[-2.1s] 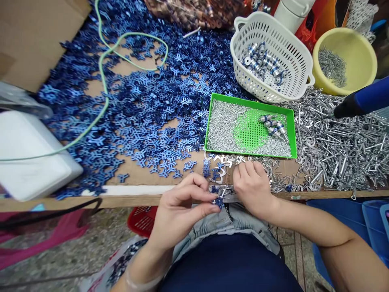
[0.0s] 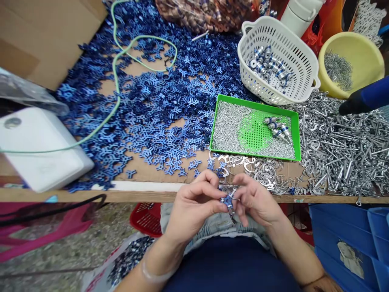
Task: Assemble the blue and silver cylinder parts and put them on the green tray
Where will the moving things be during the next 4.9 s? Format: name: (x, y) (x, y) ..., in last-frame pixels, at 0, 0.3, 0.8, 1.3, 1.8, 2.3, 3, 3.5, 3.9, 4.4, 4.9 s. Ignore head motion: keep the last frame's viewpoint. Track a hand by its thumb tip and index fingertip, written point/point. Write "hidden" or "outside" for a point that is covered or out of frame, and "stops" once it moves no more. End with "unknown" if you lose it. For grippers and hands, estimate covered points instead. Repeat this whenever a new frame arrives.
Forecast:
blue three-pronged bracket with silver hooks: (228, 201) (191, 186) (170, 184) (171, 185) (197, 184) (210, 192) (222, 215) (223, 188) (218, 175) (218, 183) (215, 187)
blue and silver cylinder part: (284, 131) (284, 131) (284, 131) (284, 131) (284, 131) (284, 131) (284, 131) (283, 131) (282, 147) (239, 190) (235, 192)
small blue Y-shaped piece: hidden hidden hidden hidden (196, 193) (212, 197) hidden hidden hidden hidden hidden
left hand: (228, 207)/(222, 198) (192, 190)/(184, 185) (171, 188)/(162, 184) (173, 188)/(165, 184) (193, 187)/(190, 185) (203, 194)/(206, 194) (227, 225)/(231, 209) (229, 197)/(231, 187) (221, 185)/(225, 179) (222, 191)/(225, 175) (219, 195)/(224, 179)
right hand: (241, 197)/(237, 184) (245, 168)/(240, 164) (223, 164)/(212, 160) (189, 155)/(193, 154) (200, 185)/(199, 189) (216, 191)/(212, 187) (226, 217)/(225, 217) (291, 144)/(288, 142) (289, 160)/(287, 151) (259, 203)/(254, 193) (248, 203)/(245, 198)

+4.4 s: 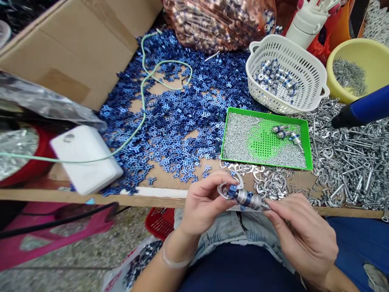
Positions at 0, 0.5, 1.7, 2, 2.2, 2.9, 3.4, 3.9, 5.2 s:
blue electric screwdriver: (363, 109) (363, 109) outside outside (369, 129) (367, 163) (340, 210) (356, 227) (383, 86)
blue three-pronged bracket with silver hooks: (230, 192) (227, 196) (245, 197) (246, 197) (245, 195) (247, 195) (247, 197) (252, 198) (193, 234)
left hand: (234, 200)/(236, 184) (231, 203)/(236, 189) (253, 200)/(257, 198) (253, 201)/(257, 198) (252, 200)/(253, 201) (254, 200)/(255, 201) (254, 202)/(257, 201) (257, 204)/(259, 204) (192, 240)/(190, 219)
right hand: (270, 213)/(264, 203) (258, 213)/(256, 208) (363, 115)/outside (330, 121)/(328, 119) (290, 135)/(301, 124) (340, 147)/(339, 137) (301, 250)/(358, 163) unknown

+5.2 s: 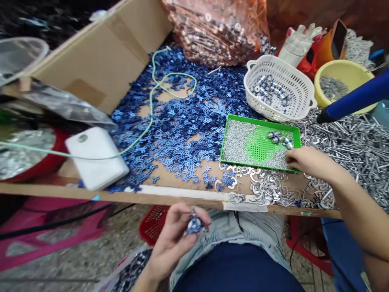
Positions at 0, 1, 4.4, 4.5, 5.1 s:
left hand: (192, 230)/(191, 212) (165, 226)/(165, 221) unknown
right hand: (291, 162)/(290, 166) (282, 146)/(275, 138) (277, 193)/(275, 187) (255, 199)/(252, 193) (254, 191)/(251, 189)

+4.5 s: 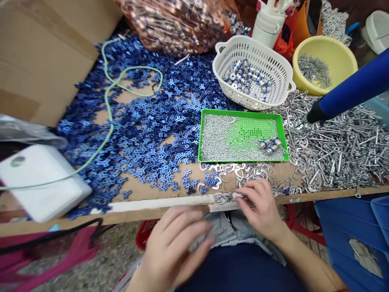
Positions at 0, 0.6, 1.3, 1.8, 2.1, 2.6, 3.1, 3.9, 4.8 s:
blue three-pronged bracket with silver hooks: hidden hidden hidden hidden hidden hidden (221, 213) (223, 229) (210, 215)
curved silver metal hook: hidden (234, 186) (243, 184) (241, 184) (240, 184) (239, 185) (226, 208) (221, 227) hidden
right hand: (241, 197)/(238, 191) (239, 190)/(236, 188) (245, 187)/(243, 178) (245, 187)/(243, 181) (244, 187)/(242, 180) (244, 188)/(241, 182) (232, 210)/(224, 208) (224, 231)/(231, 234) (230, 178)/(229, 183)

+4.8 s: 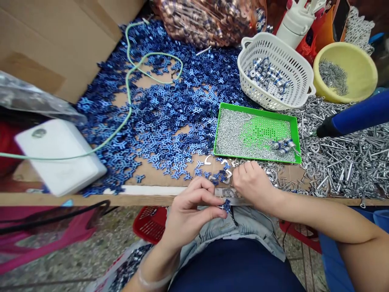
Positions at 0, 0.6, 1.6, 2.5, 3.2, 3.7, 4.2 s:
blue three-pronged bracket with silver hooks: (226, 207) (231, 211) (223, 194) (192, 199) (198, 202) (221, 214) (234, 213)
left hand: (227, 211)/(222, 207) (233, 218)/(231, 209) (225, 201)/(219, 194) (187, 207)/(190, 200) (194, 214)/(194, 205) (222, 226)/(218, 214) (236, 225)/(231, 214)
right hand: (242, 174)/(240, 179) (242, 205)/(238, 206) (240, 206)/(240, 201) (215, 140)/(213, 142) (242, 183)/(238, 182) (237, 189)/(242, 189) (234, 216)/(239, 210)

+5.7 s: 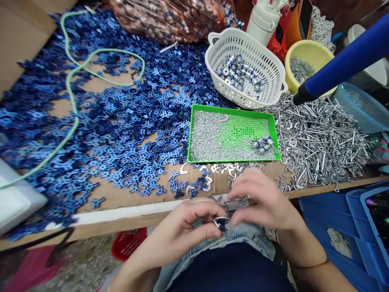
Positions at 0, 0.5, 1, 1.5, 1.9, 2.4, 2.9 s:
blue three-pronged bracket with silver hooks: (221, 223) (214, 200) (207, 197) (209, 212) (201, 224) (219, 223) (202, 193)
blue and silver cylinder part: (262, 142) (264, 139) (228, 203) (226, 212) (221, 218) hidden hidden
left hand: (221, 231)/(225, 227) (215, 206)/(219, 195) (205, 204)/(215, 189) (213, 217)/(224, 199) (203, 230)/(216, 215) (229, 226)/(233, 217) (206, 195)/(210, 191)
right hand: (235, 207)/(236, 195) (277, 149)/(278, 148) (243, 213)/(234, 197) (238, 214)/(230, 204) (232, 217)/(231, 203) (231, 230)/(226, 197) (258, 184)/(256, 154)

